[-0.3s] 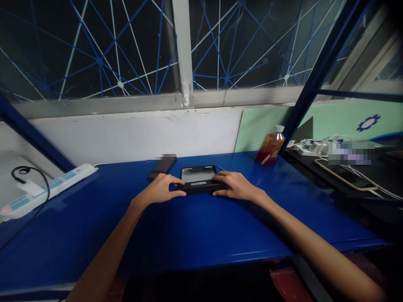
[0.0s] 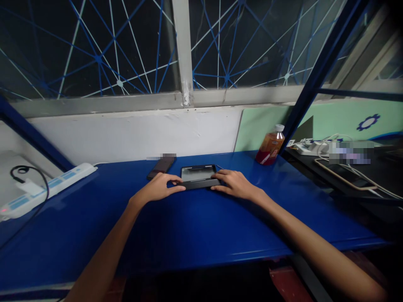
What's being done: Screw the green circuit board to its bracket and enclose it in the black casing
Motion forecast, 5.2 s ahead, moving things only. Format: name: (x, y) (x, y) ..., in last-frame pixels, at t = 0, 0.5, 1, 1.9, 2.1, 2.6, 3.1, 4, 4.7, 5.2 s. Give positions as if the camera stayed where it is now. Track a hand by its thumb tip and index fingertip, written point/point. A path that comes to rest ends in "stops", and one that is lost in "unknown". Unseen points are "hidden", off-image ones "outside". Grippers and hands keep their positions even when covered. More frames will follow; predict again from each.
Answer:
green circuit board on black bracket: (198, 184) (197, 181) (201, 187) (200, 195) (202, 194) (203, 193) stops
green-handled screwdriver: (220, 168) (220, 168) (220, 168) (220, 168) (220, 168) (233, 173) (235, 157) (221, 157) stops
left hand: (184, 188)/(184, 183) (184, 189)/(184, 180) (184, 181)/(187, 177) (185, 184)/(184, 190) (185, 184)/(185, 189) (186, 183)/(186, 187) (186, 183)/(186, 185) (216, 176)/(219, 175) stops
right hand: (213, 188)/(211, 178) (213, 183)/(212, 176) (214, 178)/(211, 175) (223, 168)/(223, 167) (233, 166)/(238, 167) (235, 178)/(242, 179) (234, 158)/(237, 158) (216, 155)/(222, 158) (215, 159)/(225, 161) (215, 163)/(220, 163)

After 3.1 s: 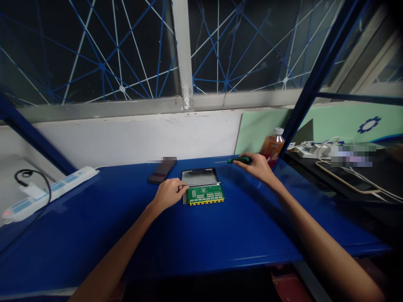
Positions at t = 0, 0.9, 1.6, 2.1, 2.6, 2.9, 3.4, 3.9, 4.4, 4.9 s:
green-handled screwdriver: (236, 160) (221, 161) (220, 162) stops
left hand: (187, 186)/(187, 189) (217, 179)/(220, 179) (216, 181)/(219, 181) (216, 182)/(220, 182) (217, 183)/(218, 185) (218, 183)/(219, 183) (216, 182)/(219, 182) (217, 183)/(219, 183) stops
right hand: (235, 162)/(237, 161) (217, 158)/(222, 162) (215, 162)/(225, 165) (215, 166)/(221, 166) (216, 169)/(217, 162) (214, 171)/(214, 164) (213, 172)/(212, 167) stops

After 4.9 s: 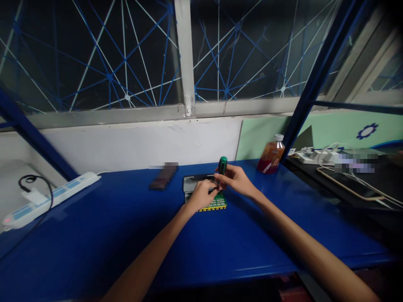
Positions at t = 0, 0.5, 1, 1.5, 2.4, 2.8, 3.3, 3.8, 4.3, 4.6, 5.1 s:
green circuit board on black bracket: (208, 200) (209, 200) (209, 200) (210, 200) (211, 200) (211, 200) (211, 201) (210, 201) (213, 198) (220, 197) (220, 197)
green-handled screwdriver: (222, 169) (222, 170) (221, 171) (226, 172) (222, 170) (221, 170) (221, 170) (223, 169) (230, 162) (248, 152) (245, 153)
left hand: (219, 189)/(223, 191) (218, 189)/(223, 190) (217, 188)/(222, 191) (219, 189)/(223, 190) (219, 189)/(223, 189) (220, 189)/(223, 190) (220, 189)/(223, 191) (217, 191)/(223, 189) (220, 189)/(223, 188) (226, 188)/(231, 187) (225, 194)/(231, 195)
right hand: (216, 175)/(216, 174) (216, 176)/(215, 172) (216, 176)/(216, 173) (216, 177)/(216, 174) (217, 177)/(217, 179) (217, 176)/(218, 179) (217, 176)/(217, 180) (218, 172)/(220, 178) (225, 165)/(225, 172) (241, 153)/(240, 160) (240, 155)/(240, 162)

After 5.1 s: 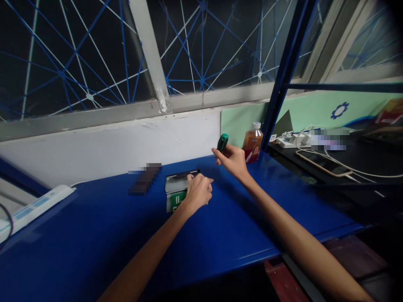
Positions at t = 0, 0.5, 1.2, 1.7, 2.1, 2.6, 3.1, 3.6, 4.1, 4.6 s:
green circuit board on black bracket: (185, 201) (185, 201) (185, 201) (185, 201) (180, 202) (180, 203) (179, 203) (179, 205) (178, 206) (174, 207)
green-handled screwdriver: (220, 147) (221, 146) (217, 150) (211, 154) (196, 166) (187, 176) (186, 177) stops
left hand: (207, 190)/(213, 190) (212, 186)/(218, 185) (213, 189)/(218, 187) (197, 187)/(199, 184) (191, 215)/(192, 192) (190, 209)/(192, 197) (189, 209)/(191, 196) (187, 207)/(191, 198) (189, 208)/(190, 198) (188, 200)/(190, 198)
right hand: (215, 150)/(218, 157) (215, 150)/(218, 157) (210, 154)/(215, 161) (205, 158)/(209, 159) (188, 172)/(196, 175) (181, 181)/(189, 182) (181, 185)/(187, 185) (180, 189)/(185, 188) (180, 189)/(183, 186) (181, 188)/(182, 186)

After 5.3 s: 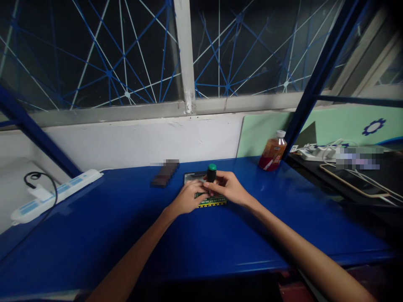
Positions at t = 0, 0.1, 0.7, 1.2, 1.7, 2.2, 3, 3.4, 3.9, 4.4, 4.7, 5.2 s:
green-handled screwdriver: (210, 177) (209, 177) (211, 177) (211, 176) (210, 176) (210, 177) (212, 173) (216, 170) (245, 153) (251, 150) (228, 154) (196, 167)
left hand: (211, 195)/(214, 196) (210, 194)/(213, 196) (210, 194)/(213, 196) (210, 195)/(213, 195) (211, 194)/(213, 194) (210, 195)/(215, 195) (211, 194)/(213, 198) (208, 196)/(211, 198) (222, 187)/(228, 187) (232, 184)/(236, 184) (205, 180)/(209, 180) (196, 188)/(200, 188)
right hand: (206, 186)/(204, 182) (205, 186)/(204, 182) (205, 186)/(203, 181) (205, 186)/(204, 177) (205, 186)/(205, 182) (206, 186)/(205, 186) (209, 179)/(206, 176) (212, 174)/(209, 172) (241, 151)/(240, 155) (248, 148)/(247, 153) (225, 155)/(228, 164) (190, 171)/(198, 176)

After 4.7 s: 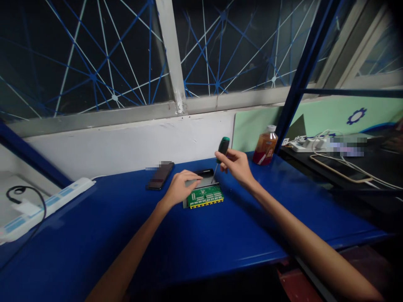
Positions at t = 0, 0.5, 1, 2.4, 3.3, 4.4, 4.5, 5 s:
green-handled screwdriver: (221, 153) (190, 168) (187, 171) stops
left hand: (200, 180)/(204, 180) (192, 188)/(196, 189) stops
right hand: (218, 155)/(222, 163) (185, 173)/(193, 177) (184, 176)/(192, 180) (185, 176)/(192, 180) (186, 178)/(194, 181) (184, 181)/(190, 179) stops

